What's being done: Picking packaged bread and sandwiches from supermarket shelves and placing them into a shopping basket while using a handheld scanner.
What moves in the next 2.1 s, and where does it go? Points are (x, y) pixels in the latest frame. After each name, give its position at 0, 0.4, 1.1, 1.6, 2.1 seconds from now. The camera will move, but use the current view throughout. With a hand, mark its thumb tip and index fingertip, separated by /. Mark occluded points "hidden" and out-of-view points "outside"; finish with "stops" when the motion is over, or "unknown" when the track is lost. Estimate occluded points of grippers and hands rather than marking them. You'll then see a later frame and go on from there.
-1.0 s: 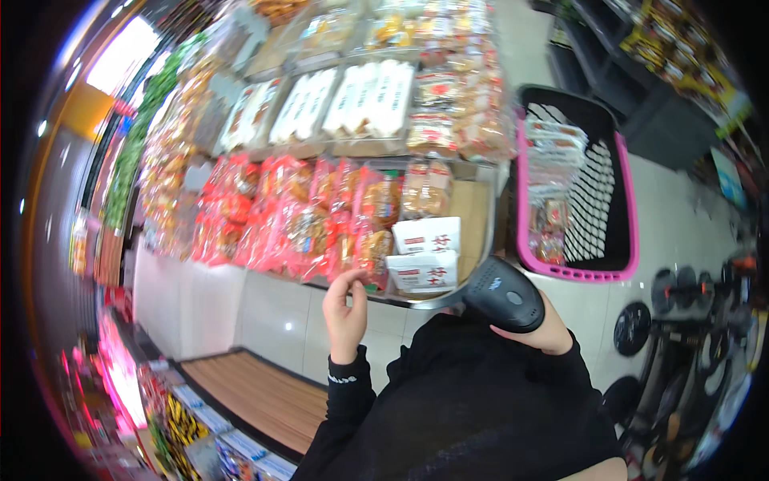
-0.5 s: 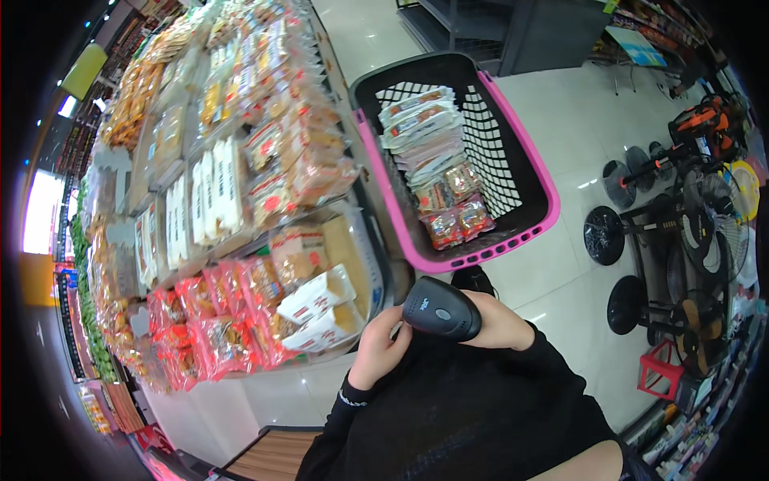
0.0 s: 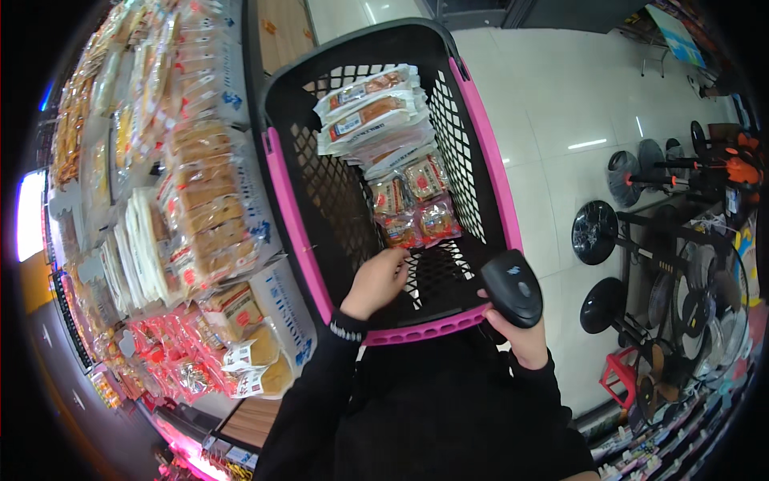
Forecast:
black handheld barcode scanner: (513, 289) (566, 282) (589, 278) (583, 292) (553, 301)
red packet of round bread: (437, 220) (437, 220) (431, 231) (432, 238) (442, 327)
left hand: (404, 267)/(405, 255) (416, 242)/(419, 245) (425, 257)/(418, 261) (423, 248)/(417, 248) (379, 346)/(393, 332)
right hand: (486, 315)/(496, 286) (546, 307)/(540, 285) (569, 319)/(568, 281) (558, 322)/(558, 287) (522, 346)/(523, 285)

